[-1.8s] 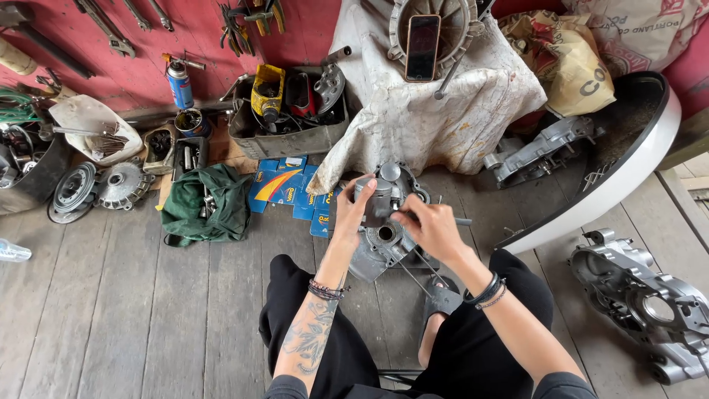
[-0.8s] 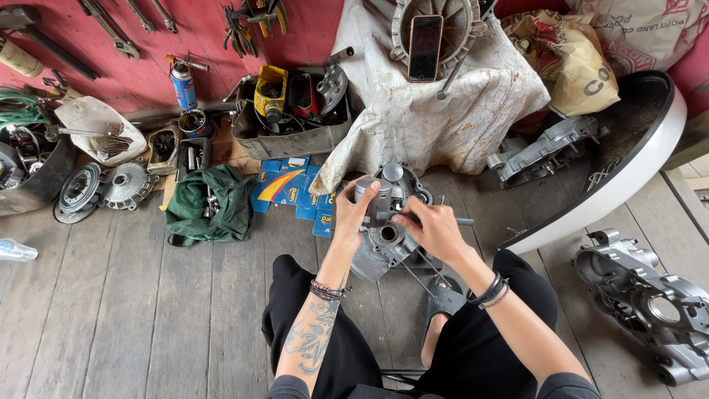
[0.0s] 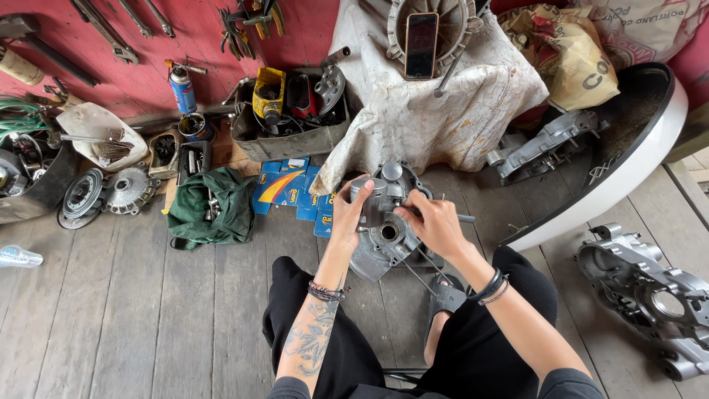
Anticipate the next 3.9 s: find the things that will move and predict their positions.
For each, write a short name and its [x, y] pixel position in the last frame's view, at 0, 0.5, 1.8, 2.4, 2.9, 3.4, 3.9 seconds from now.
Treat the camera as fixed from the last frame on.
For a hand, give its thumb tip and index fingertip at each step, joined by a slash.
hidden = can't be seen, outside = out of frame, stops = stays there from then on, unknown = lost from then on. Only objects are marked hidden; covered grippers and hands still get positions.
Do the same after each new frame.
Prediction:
silver metal piston: [373, 199] [376, 201] [373, 199] [374, 197] [391, 198] stops
flat metal file with dark sandpaper: [432, 214] [432, 216] [430, 216] [431, 217] [437, 197] [432, 205] [433, 223]
left hand: [377, 181]/[371, 175] [380, 184]/[372, 175] [374, 181]/[369, 174] [365, 175]/[371, 173] [409, 215]/[390, 177] stops
right hand: [397, 212]/[406, 210] [396, 215]/[405, 216] [393, 216]/[402, 216] [396, 217]/[404, 217] [418, 195]/[423, 190] [415, 205]/[418, 206] [415, 204]/[424, 209]

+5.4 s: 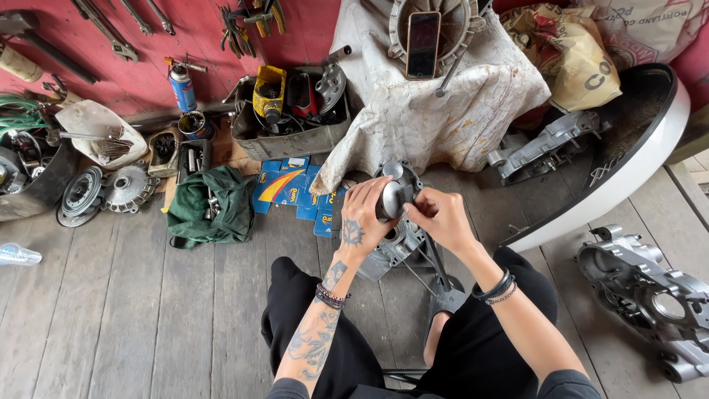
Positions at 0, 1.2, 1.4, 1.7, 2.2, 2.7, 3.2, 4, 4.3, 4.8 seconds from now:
flat metal file with dark sandpaper: [429, 241] [448, 234] [446, 240] [444, 245] [442, 235] [447, 232] [443, 236] [444, 237] [441, 242] [445, 243]
right hand: [408, 207]/[417, 212] [415, 203]/[420, 204] [403, 215]/[410, 215] [399, 221]/[407, 222] [409, 203]/[415, 203] [415, 198]/[421, 200] [408, 207]/[414, 210] [412, 202]/[416, 205] [402, 218]/[409, 219] [406, 215]/[414, 214]

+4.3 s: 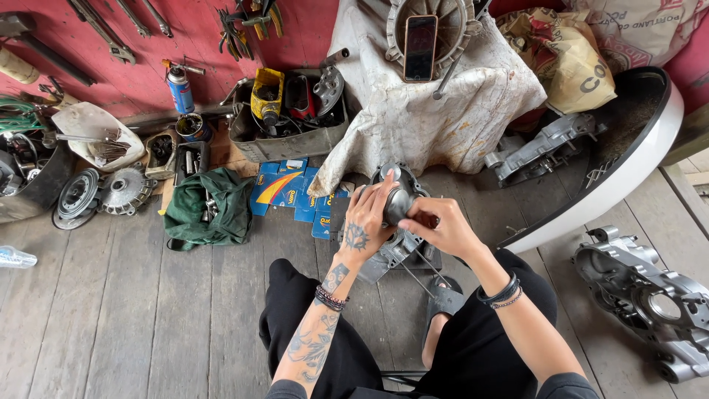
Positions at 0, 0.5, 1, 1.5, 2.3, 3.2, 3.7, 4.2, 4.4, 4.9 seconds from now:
flat metal file with dark sandpaper: [439, 244] [443, 245] [439, 246] [435, 241] [436, 242] [424, 248] [438, 238] [442, 238] [439, 244] [436, 247]
right hand: [400, 220]/[407, 221] [404, 217]/[413, 217] [409, 216]/[417, 219] [412, 211]/[421, 214] [415, 209]/[422, 214] [402, 220]/[410, 221] [412, 206]/[417, 209] [413, 204]/[419, 205] [407, 213]/[414, 215] [402, 220]/[408, 219]

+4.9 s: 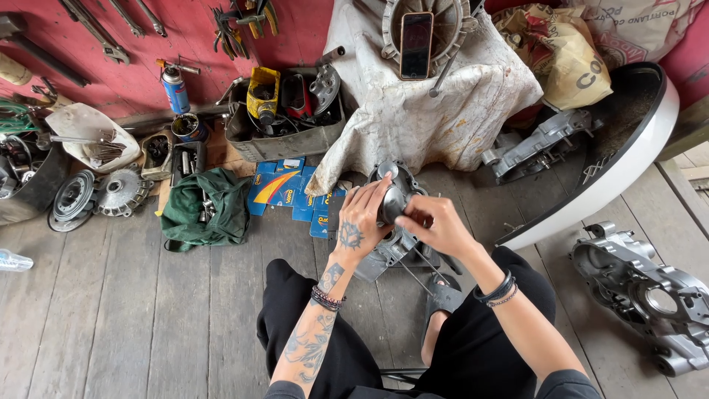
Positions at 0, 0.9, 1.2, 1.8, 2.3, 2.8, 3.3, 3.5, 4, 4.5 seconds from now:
right hand: [399, 219]/[405, 218] [406, 205]/[412, 207] [399, 214]/[406, 216] [393, 223]/[402, 221] [393, 224]/[403, 223] [404, 211]/[412, 212] [404, 216]/[411, 218] [400, 212]/[408, 216] [394, 224]/[402, 224] [396, 224]/[405, 222]

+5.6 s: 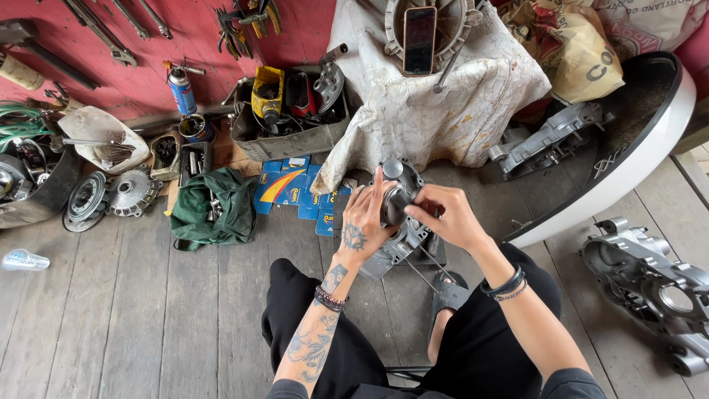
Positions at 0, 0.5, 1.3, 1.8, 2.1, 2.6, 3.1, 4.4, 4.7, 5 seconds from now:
silver metal piston: [393, 204] [393, 205] [394, 212] [378, 201] [381, 188] [393, 189] [392, 190] [388, 195] stops
flat metal file with dark sandpaper: [440, 232] [439, 232] [450, 232] [446, 228] [437, 226] [432, 209] [433, 208] [413, 230] [429, 215] [416, 221]
left hand: [398, 213]/[380, 169] [399, 213]/[382, 169] [410, 223]/[396, 184] [355, 184]/[362, 193] [356, 184]/[381, 195] [373, 187]/[392, 199] [373, 188]/[391, 201] [363, 187]/[395, 207] [361, 185]/[396, 206] [359, 185]/[390, 202]
right hand: [406, 208]/[414, 210] [405, 208]/[413, 209] [416, 196]/[422, 199] [421, 193]/[425, 197] [416, 192]/[423, 196] [417, 196]/[425, 199] [416, 197]/[424, 200] [397, 224]/[405, 227] [411, 205]/[420, 208] [398, 213]/[406, 215]

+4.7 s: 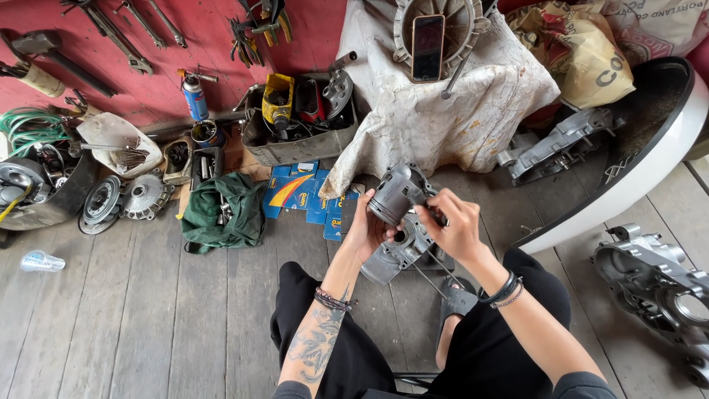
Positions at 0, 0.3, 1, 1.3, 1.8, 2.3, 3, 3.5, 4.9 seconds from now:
silver metal piston: [395, 196] [392, 194] [389, 194] [393, 192] [396, 192] [399, 196] [394, 201] [390, 200] [381, 200]
flat metal file with dark sandpaper: [436, 217] [424, 223] [431, 213] [420, 224] [430, 216] [441, 200] [444, 192] [431, 191] [438, 178]
left hand: [370, 187]/[404, 209] [367, 188]/[398, 205] [365, 186]/[399, 202] [370, 188]/[392, 203] [386, 196]/[387, 179] [391, 200]/[391, 179] [386, 193]/[391, 187] [386, 188]/[388, 184] [376, 188]/[371, 193]
right hand: [419, 208]/[428, 211] [406, 215]/[414, 217] [414, 201]/[424, 204] [403, 216]/[412, 217] [413, 208]/[421, 211] [425, 195]/[429, 192] [415, 201]/[419, 190] [403, 210]/[415, 192] [406, 189]/[423, 179]

